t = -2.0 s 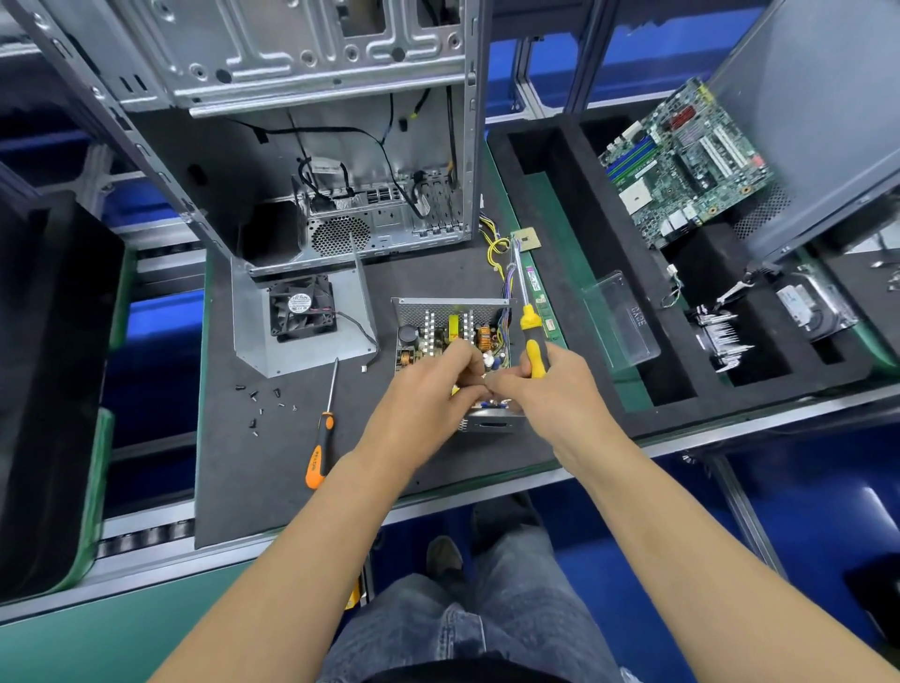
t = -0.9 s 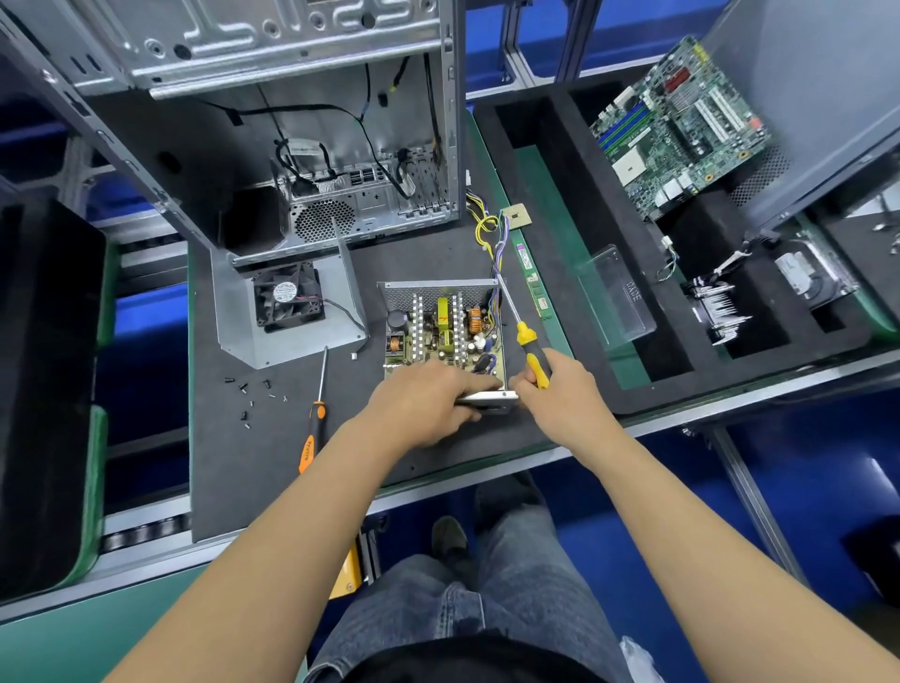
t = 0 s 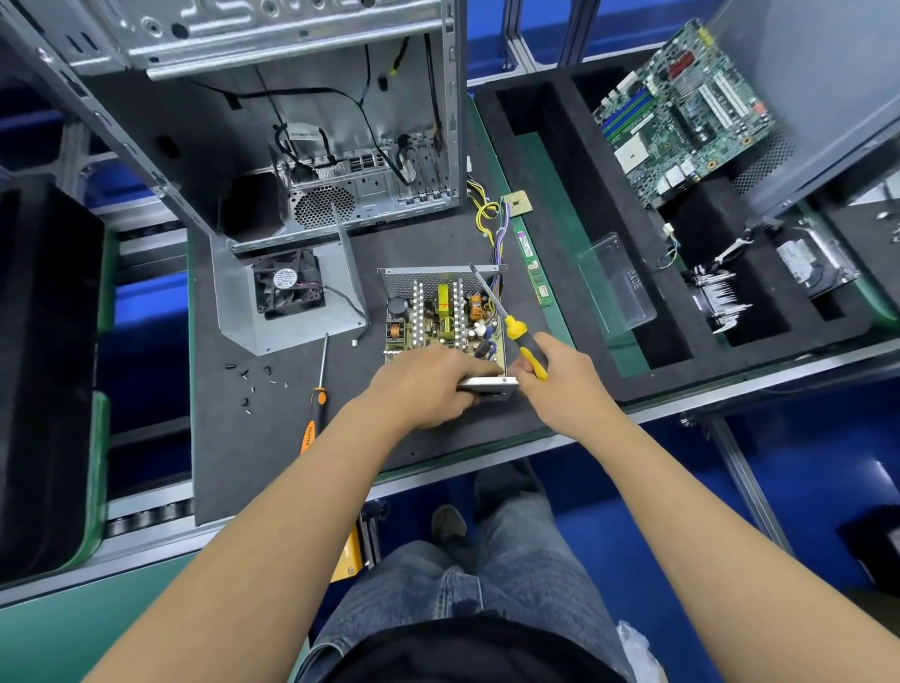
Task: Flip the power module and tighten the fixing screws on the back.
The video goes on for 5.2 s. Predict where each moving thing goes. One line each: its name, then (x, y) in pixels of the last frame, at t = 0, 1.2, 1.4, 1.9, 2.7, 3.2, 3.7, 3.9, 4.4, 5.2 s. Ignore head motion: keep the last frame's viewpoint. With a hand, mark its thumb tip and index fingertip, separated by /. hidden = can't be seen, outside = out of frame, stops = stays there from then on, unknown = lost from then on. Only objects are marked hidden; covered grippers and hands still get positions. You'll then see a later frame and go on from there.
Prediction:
silver power supply module: (444, 328) (447, 329) (447, 321) (457, 352) (450, 317) (477, 320) (484, 327) stops
yellow and black screwdriver: (513, 325) (530, 346) (542, 337) (580, 245) (589, 211) (601, 174) (549, 178) (505, 216) (487, 236) (504, 225)
left hand: (471, 390)/(506, 362) (479, 396)/(516, 368) (484, 388)/(518, 351) (494, 330)/(501, 320) (480, 294)/(488, 299) (493, 278)/(510, 274) (491, 285)/(510, 278) (494, 284)/(514, 275) (491, 287)/(513, 272) (497, 263)/(513, 264)
right hand: (520, 361)/(534, 371) (523, 369)/(529, 386) (527, 363)/(526, 377) (545, 280)/(550, 305) (535, 262)/(548, 274) (549, 235)/(562, 240) (528, 239)/(555, 234) (512, 245)/(538, 237) (519, 248)/(539, 235) (520, 246)/(540, 236)

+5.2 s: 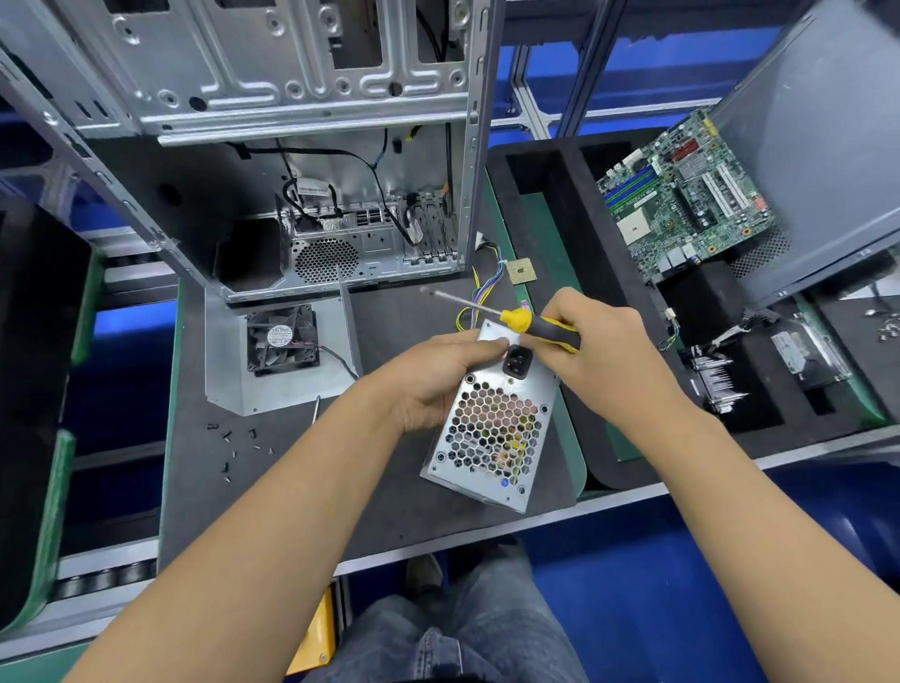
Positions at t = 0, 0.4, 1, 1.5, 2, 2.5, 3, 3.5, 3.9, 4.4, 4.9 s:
yellow and black screwdriver: (515, 318) (508, 325) (531, 294) (580, 266) (620, 288) (614, 312) (610, 313) (584, 305) (569, 297) (571, 302) (599, 300)
right hand: (529, 339)/(552, 335) (540, 343)/(546, 340) (525, 330)/(546, 331) (570, 290)/(590, 324) (674, 252)/(658, 279) (664, 264)/(651, 297) (657, 267)/(643, 302) (589, 273)/(621, 265) (583, 273)/(570, 260) (563, 284)/(577, 281) (610, 279)/(616, 284)

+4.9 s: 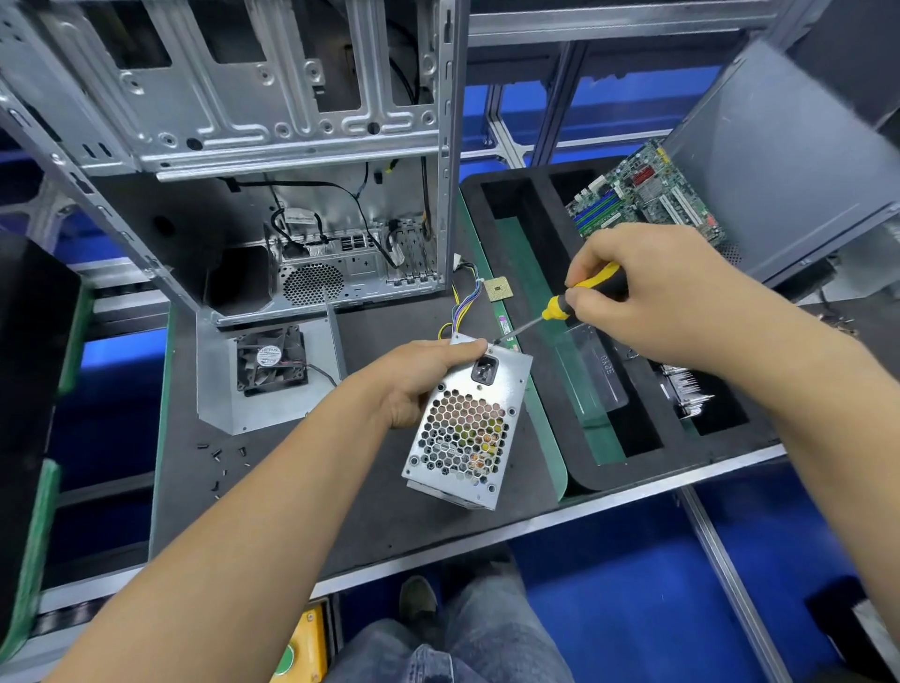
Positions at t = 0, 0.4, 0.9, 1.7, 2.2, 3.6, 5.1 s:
yellow and black screwdriver: (560, 307) (559, 313) (556, 314) (571, 307) (514, 306) (511, 303) (545, 308)
right hand: (568, 288)/(574, 292) (559, 297)/(567, 300) (555, 300)/(560, 299) (579, 294)/(581, 295) (529, 319)/(530, 313) (523, 315)/(536, 310) (549, 296)/(549, 288)

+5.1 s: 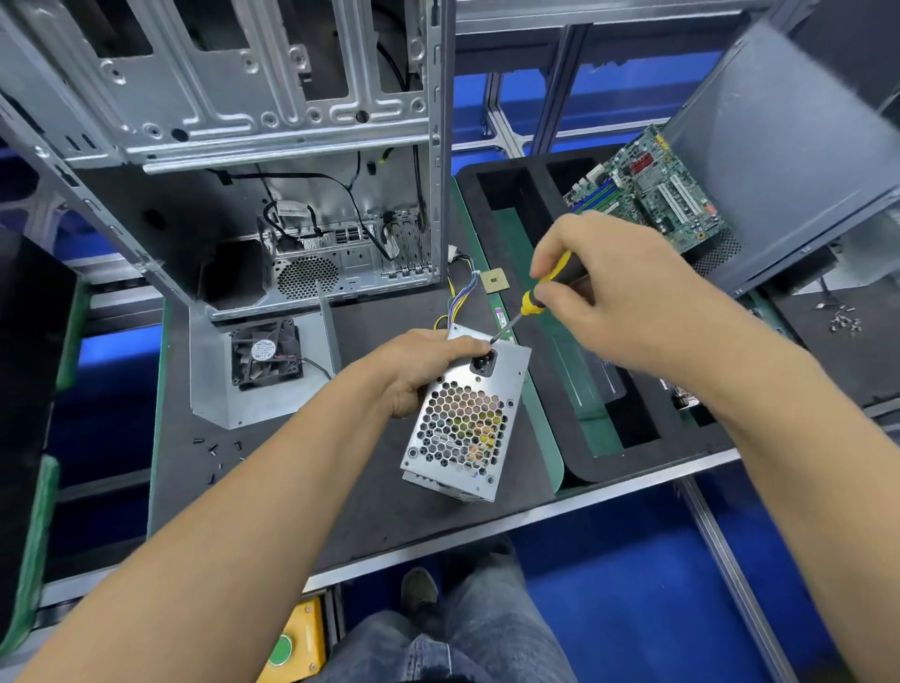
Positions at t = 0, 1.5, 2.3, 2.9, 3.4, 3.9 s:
yellow and black screwdriver: (536, 299) (519, 293) (519, 289) (523, 291) (516, 294) (524, 292)
right hand: (540, 286)/(539, 278) (525, 268)/(521, 280) (532, 279)/(519, 272) (536, 266)/(515, 266) (504, 251)/(523, 271) (522, 279)/(520, 261)

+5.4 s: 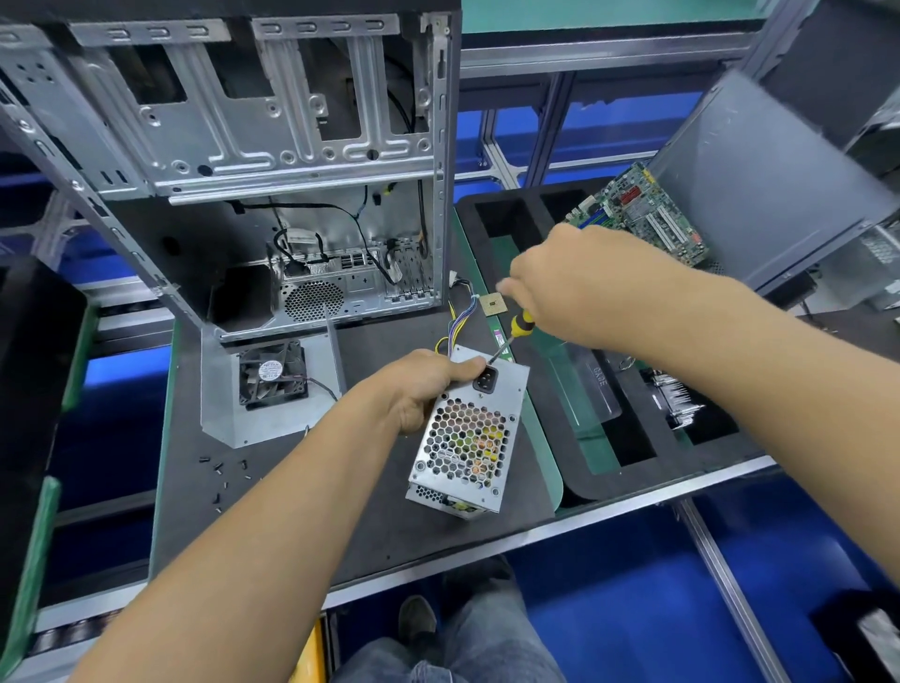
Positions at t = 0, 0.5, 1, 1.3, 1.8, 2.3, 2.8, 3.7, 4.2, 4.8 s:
yellow and black screwdriver: (523, 323) (522, 324) (522, 318) (522, 321) (549, 296) (515, 305) (507, 312) (531, 343) (533, 361) (529, 357)
left hand: (483, 370)/(482, 385) (482, 370)/(481, 385) (484, 368)/(484, 383) (483, 369)/(483, 383) (486, 366)/(489, 378) (306, 409)/(322, 430) (258, 482)/(259, 471) (399, 388)/(392, 374) (444, 404)/(428, 382) (451, 403)/(437, 384)
right hand: (519, 286)/(519, 288) (521, 301)/(513, 289) (517, 313)/(518, 301) (504, 289)/(537, 296) (549, 268)/(559, 298) (523, 327)/(513, 336) (515, 332)/(503, 341) (568, 317)/(561, 337) (570, 321)/(547, 348) (556, 311)/(541, 352)

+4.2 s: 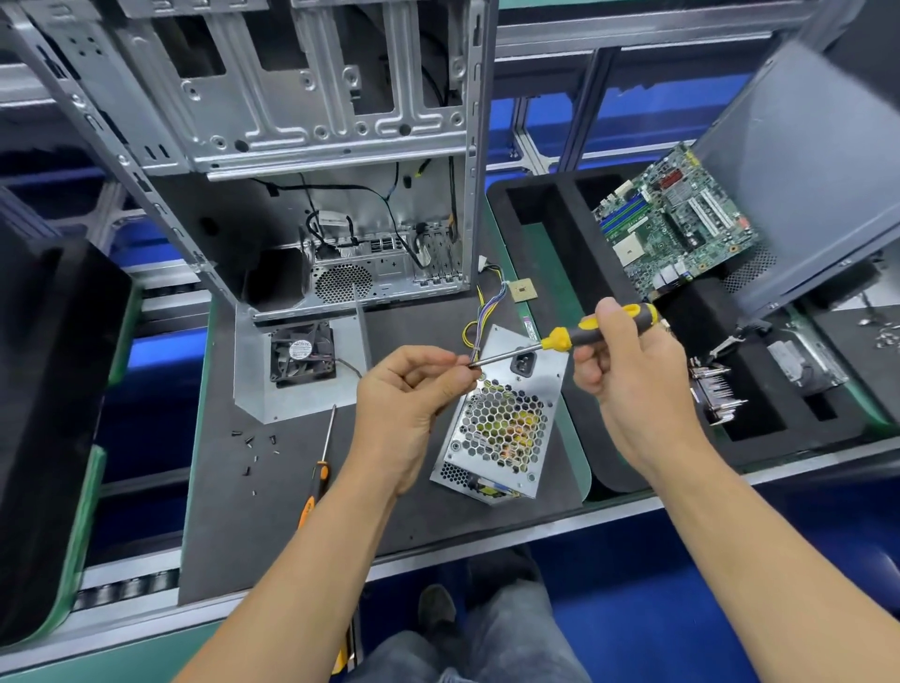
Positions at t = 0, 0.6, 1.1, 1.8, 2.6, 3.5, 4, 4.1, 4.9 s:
yellow and black screwdriver: (565, 338) (561, 334) (561, 338) (605, 326) (555, 324) stops
small black screw: (468, 365) (472, 367) (485, 370) (529, 375) (519, 379) stops
left hand: (472, 380)/(456, 357) (480, 379)/(465, 360) (495, 380)/(483, 353) (488, 370)/(501, 377) (513, 388)/(509, 380) (511, 383)/(509, 377) (508, 383)/(508, 379) (506, 386)/(508, 379) (504, 389)/(511, 380)
right hand: (606, 296)/(581, 324) (591, 286)/(574, 329) (553, 324)/(554, 346) (589, 326)/(593, 334) (527, 342)/(542, 334) (533, 300)/(552, 291) (577, 319)/(551, 303) (552, 308)/(558, 303) (560, 331)/(558, 312)

